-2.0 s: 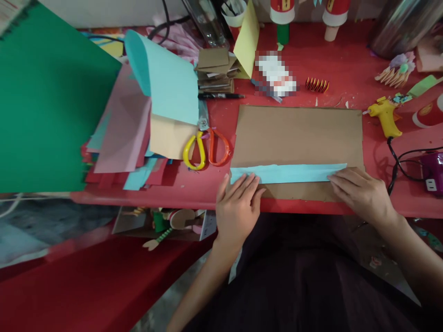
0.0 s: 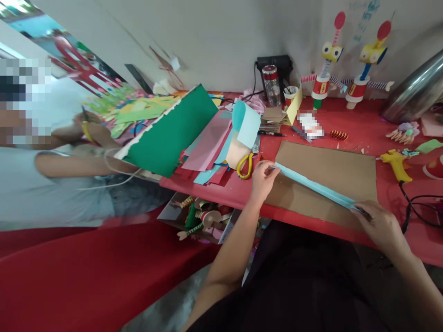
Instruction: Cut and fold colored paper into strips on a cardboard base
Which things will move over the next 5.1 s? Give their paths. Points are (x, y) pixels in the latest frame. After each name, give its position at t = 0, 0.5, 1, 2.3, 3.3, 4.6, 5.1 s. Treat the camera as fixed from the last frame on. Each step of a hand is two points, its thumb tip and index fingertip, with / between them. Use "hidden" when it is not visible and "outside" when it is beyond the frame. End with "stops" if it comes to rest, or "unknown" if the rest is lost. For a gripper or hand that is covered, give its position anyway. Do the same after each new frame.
folded light blue paper strip: (315, 185) (311, 186) (306, 149) (304, 156) (300, 157) (306, 163) (305, 155)
left hand: (279, 168)/(275, 169) (280, 158)/(270, 162) (317, 150)/(307, 147) (310, 151)/(305, 153) (293, 144)/(288, 143) (284, 139)/(282, 140) (309, 154)/(306, 152)
right hand: (353, 209)/(350, 209) (346, 212)/(348, 219) (329, 176)/(327, 182) (318, 178)/(318, 176) (319, 181)/(319, 179) (322, 181)/(324, 177) (320, 179)/(322, 175)

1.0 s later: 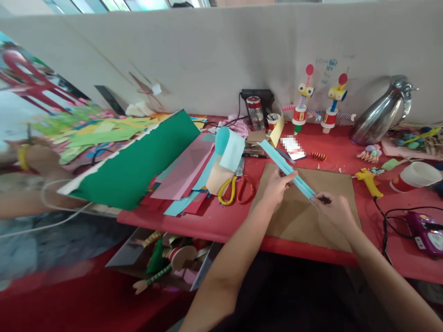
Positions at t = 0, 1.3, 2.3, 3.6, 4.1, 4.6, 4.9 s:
folded light blue paper strip: (289, 172) (288, 179) (284, 180) (290, 185) (289, 178) (304, 189) (298, 202)
left hand: (300, 173)/(290, 170) (293, 174)/(289, 175) (277, 167)/(272, 166) (268, 162)/(266, 164) (292, 176)/(289, 174) (305, 193)/(302, 193) (301, 203)/(301, 200)
right hand: (312, 197)/(312, 203) (302, 200)/(302, 198) (304, 202)/(304, 200) (306, 203)/(308, 198) (305, 200)/(306, 196) (323, 184)/(326, 173) (323, 194)/(324, 192)

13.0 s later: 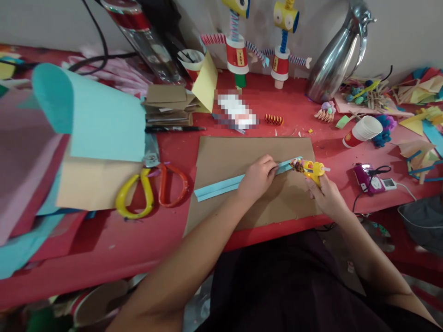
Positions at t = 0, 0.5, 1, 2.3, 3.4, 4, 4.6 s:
folded light blue paper strip: (240, 181) (239, 181) (241, 181) (234, 183) (260, 181) (258, 208) (252, 173)
yellow hot glue gun: (311, 170) (313, 168) (329, 155) (327, 163) stops
left hand: (275, 168)/(278, 172) (276, 168)/(278, 172) (276, 169)/(280, 168) (259, 175)/(274, 173) (259, 181)/(261, 182) (270, 200)/(259, 198) (253, 171)/(238, 171)
right hand: (306, 179)/(310, 184) (308, 178)/(309, 181) (324, 164)/(328, 158) (292, 173)/(288, 162) (287, 160)/(285, 161) (287, 142)/(284, 152) (275, 193)/(268, 174)

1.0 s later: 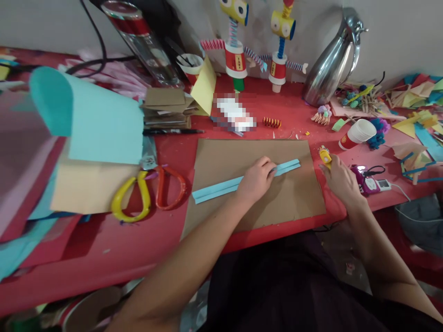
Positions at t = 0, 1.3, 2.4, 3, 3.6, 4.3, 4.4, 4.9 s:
folded light blue paper strip: (239, 184) (232, 185) (258, 183) (257, 209) (250, 175) stops
left hand: (274, 171)/(278, 170) (258, 177)/(272, 175) (257, 183)/(259, 183) (269, 202)/(257, 199) (252, 173)/(237, 173) unknown
right hand: (321, 166)/(325, 160) (290, 175)/(285, 164) (285, 162)/(283, 163) (285, 145)/(282, 154) (273, 194)/(266, 176) (283, 190)/(267, 185) (286, 190)/(268, 186) (285, 193)/(272, 190)

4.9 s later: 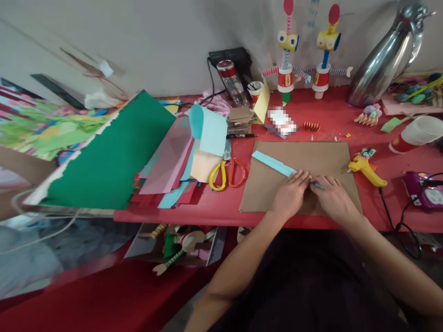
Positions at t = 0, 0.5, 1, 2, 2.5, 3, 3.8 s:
yellow hot glue gun: (364, 168) (364, 168) (364, 168) (348, 186) (342, 185) (344, 187) (352, 190)
left hand: (300, 183)/(307, 174) (304, 184)/(311, 184) (307, 184)/(309, 184) (304, 182)/(307, 188) stops
right hand: (317, 189)/(306, 185) (331, 201)/(318, 195) (340, 187)/(330, 181) (347, 196)/(352, 207) (339, 189)/(352, 206) (339, 194)/(336, 197) (360, 192)/(352, 203)

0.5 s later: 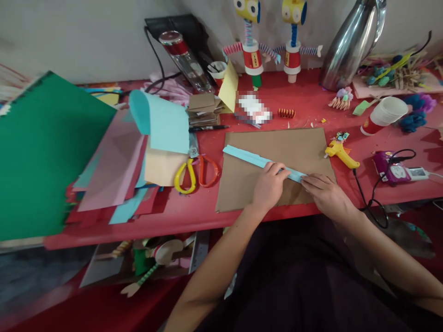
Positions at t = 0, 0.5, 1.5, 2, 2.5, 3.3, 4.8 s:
yellow hot glue gun: (340, 152) (340, 152) (326, 173) (319, 173) (321, 174) (329, 176) (338, 157)
right hand: (312, 190)/(299, 185) (319, 174)/(309, 170) (324, 183)/(330, 193) (317, 177)/(330, 192) (316, 182)/(316, 185) (336, 178)/(330, 188) (298, 200)/(291, 184)

